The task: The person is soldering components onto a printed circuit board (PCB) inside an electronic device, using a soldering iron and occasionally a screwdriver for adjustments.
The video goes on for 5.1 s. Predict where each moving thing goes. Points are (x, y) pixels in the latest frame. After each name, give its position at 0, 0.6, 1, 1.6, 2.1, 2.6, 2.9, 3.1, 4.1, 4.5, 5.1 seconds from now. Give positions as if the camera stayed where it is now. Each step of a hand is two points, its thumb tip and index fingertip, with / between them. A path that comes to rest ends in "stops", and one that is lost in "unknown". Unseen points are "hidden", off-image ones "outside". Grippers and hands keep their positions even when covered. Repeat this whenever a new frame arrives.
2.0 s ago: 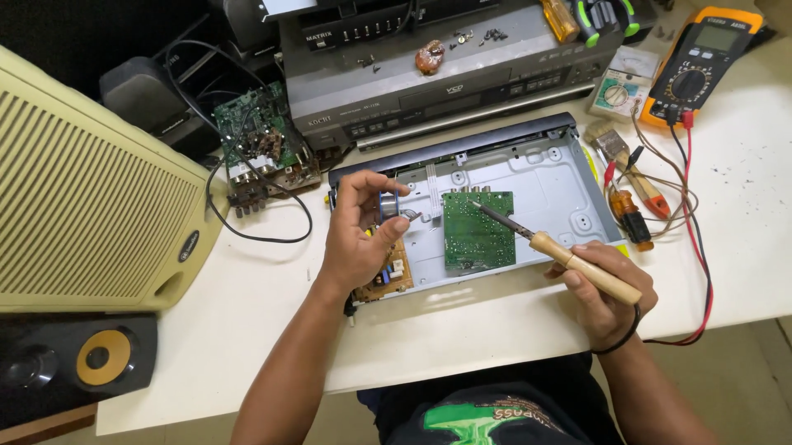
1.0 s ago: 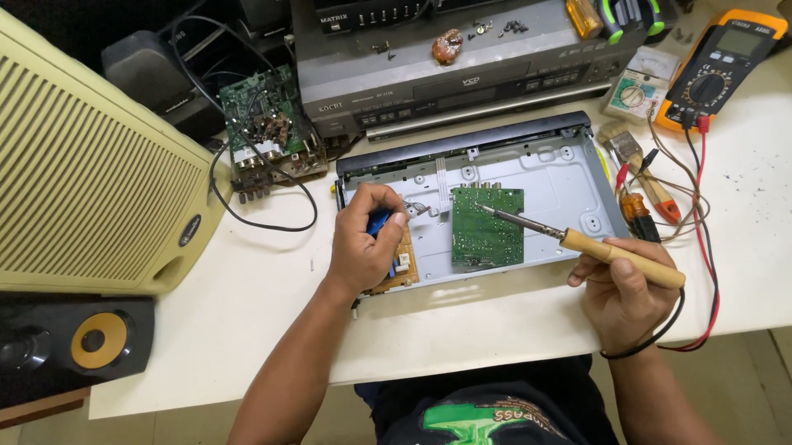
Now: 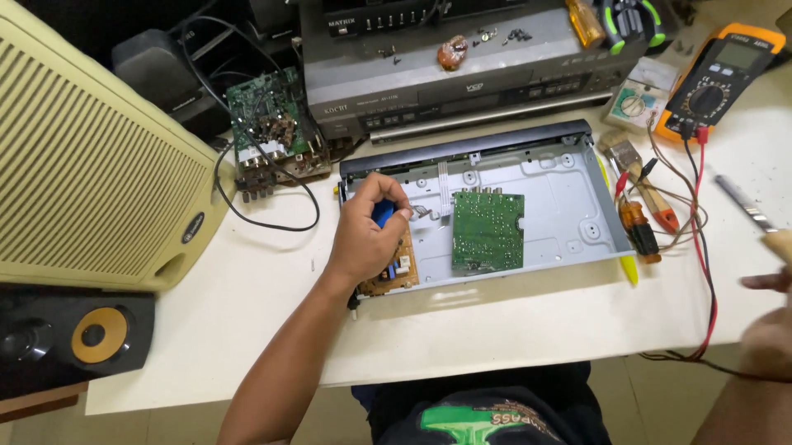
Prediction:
wooden-handled soldering iron: (658, 247) (569, 244) (557, 249) stops
blue spool of solder wire: (384, 213) (437, 202) (443, 204) hidden hidden hidden hidden hidden hidden hidden hidden
left hand: (407, 213)/(404, 205) (451, 205)/(447, 193) (448, 203)/(456, 189) (448, 193)/(464, 184) (446, 194)/(465, 185) (448, 192)/(467, 186) (444, 192)/(466, 187) (445, 190)/(466, 187) (447, 187)/(467, 186) (457, 187)/(468, 189) (450, 187)/(466, 190)

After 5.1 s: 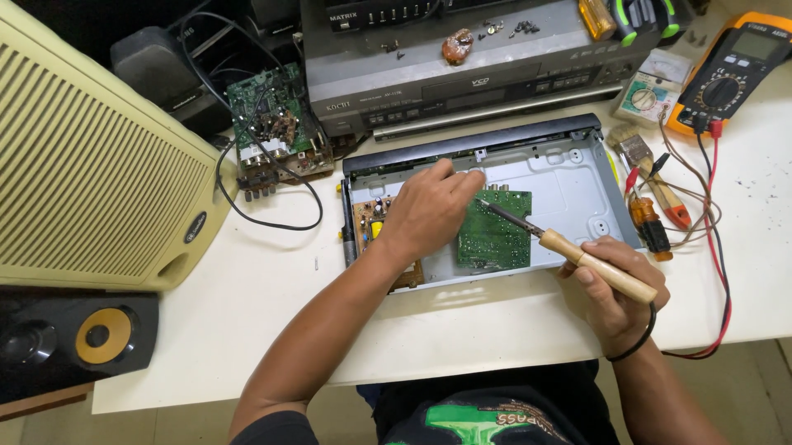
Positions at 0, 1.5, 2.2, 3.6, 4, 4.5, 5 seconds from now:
wooden-handled soldering iron: (566, 248) (565, 249) (580, 252) (641, 255) (651, 252) (646, 254) (643, 254)
blue spool of solder wire: hidden hidden (396, 207) (285, 279) stops
left hand: (454, 184)/(471, 187) (457, 185)/(474, 181) (416, 194)/(416, 182) (477, 248)/(458, 184) (475, 255)/(457, 196) (475, 256)/(460, 204) (475, 255)/(459, 205)
right hand: (580, 270)/(585, 249) (579, 271)/(584, 249) (601, 273)/(604, 252) (666, 286)/(675, 266) (677, 286)/(685, 264) (670, 284)/(680, 264) (668, 284)/(677, 264)

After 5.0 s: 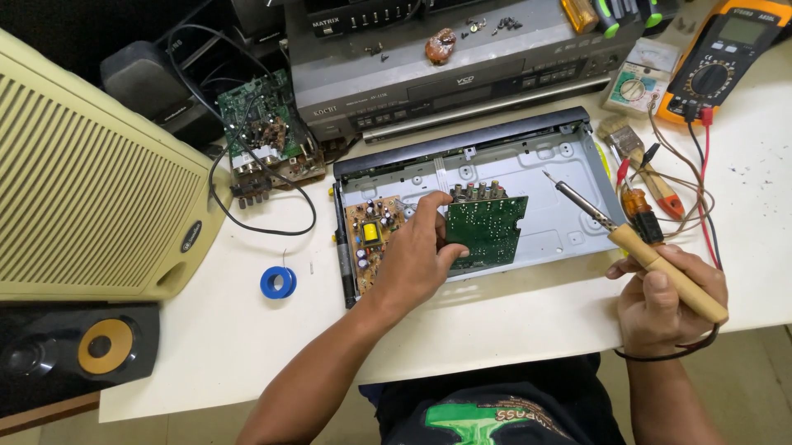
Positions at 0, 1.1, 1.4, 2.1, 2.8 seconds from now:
wooden-handled soldering iron: (634, 245) (630, 245) (631, 244) (616, 250) (611, 250)
square green circuit board, solder side up: (483, 231) (478, 229) (475, 227) (472, 228) (478, 210)
left hand: (466, 253)/(448, 203) (466, 251)/(444, 195) (465, 250)/(441, 195) (455, 250)/(436, 203) (458, 249)/(445, 220)
right hand: (658, 274)/(668, 253) (654, 275)/(663, 254) (654, 276)/(661, 252) (640, 279)/(646, 255) (636, 280)/(642, 255)

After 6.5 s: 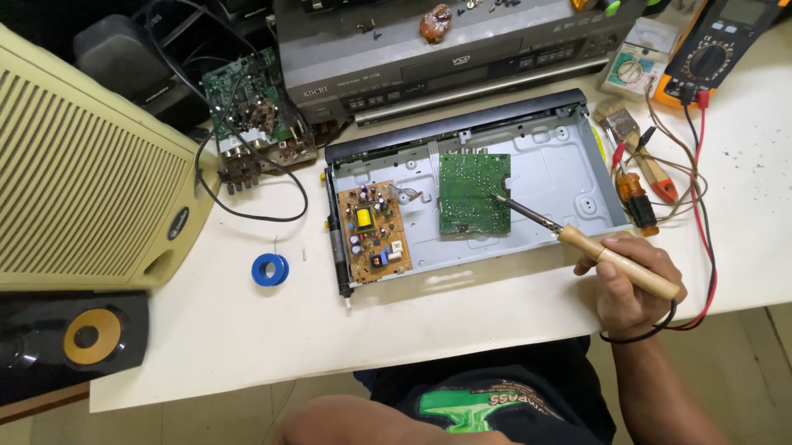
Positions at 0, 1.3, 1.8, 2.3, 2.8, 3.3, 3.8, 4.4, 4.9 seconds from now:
blue spool of solder wire: (270, 269) (270, 269) (270, 269) (273, 271) (275, 273) (280, 270) (279, 269) (285, 266) (392, 183)
right hand: (603, 264)/(606, 240) (593, 257)/(601, 235) (589, 260)/(599, 236) (590, 261)/(601, 239) (589, 260)/(598, 237) (588, 260)/(596, 236) (588, 258)/(596, 236) (588, 260)/(598, 236) (615, 261)/(623, 240)

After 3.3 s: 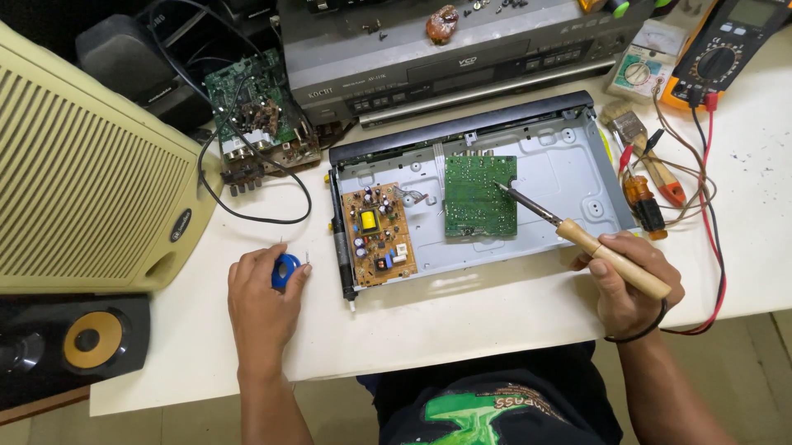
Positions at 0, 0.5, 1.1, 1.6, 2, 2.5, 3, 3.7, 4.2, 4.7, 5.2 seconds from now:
wooden-handled soldering iron: (580, 237) (580, 237) (582, 238) (601, 237) (593, 246) stops
blue spool of solder wire: (283, 271) (283, 269) (289, 267) (399, 183) (429, 201) (428, 207) stops
left hand: (306, 268)/(283, 245) (306, 267)/(283, 245) (311, 264)/(290, 241) (401, 182)/(416, 181) (447, 202)/(446, 200) (445, 203)/(443, 204) (449, 204)/(450, 206) stops
right hand: (596, 261)/(603, 237) (596, 259)/(604, 237) (596, 261)/(605, 237) (623, 262)/(631, 241) (606, 274)/(615, 247) stops

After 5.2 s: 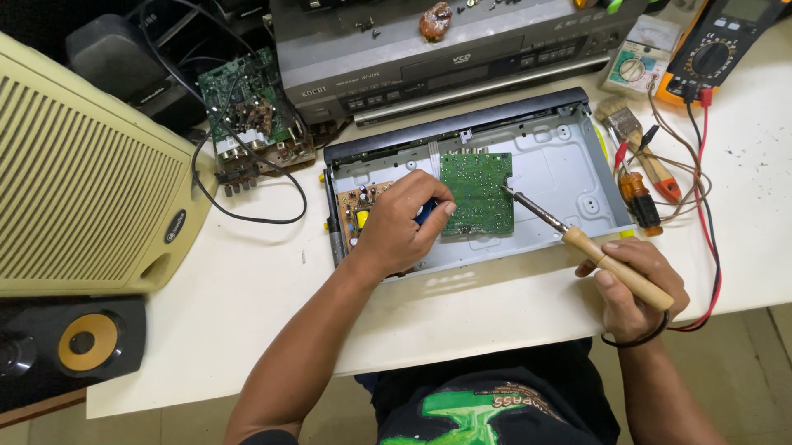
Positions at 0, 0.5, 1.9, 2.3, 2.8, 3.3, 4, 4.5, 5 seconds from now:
wooden-handled soldering iron: (587, 245) (591, 246) (569, 267) (564, 265) (568, 265) (542, 264) (536, 260) stops
left hand: (449, 204)/(448, 206) (448, 203)/(448, 205) (434, 215)/(431, 204) (439, 211)/(436, 208) (441, 210)/(437, 207) (428, 218)/(429, 209) (432, 209)/(436, 201) stops
right hand: (600, 272)/(608, 248) (604, 273)/(613, 247) (586, 295)/(591, 267) (581, 291)/(584, 263) (586, 293)/(589, 266) (560, 293)/(563, 263) (550, 285)/(553, 263) stops

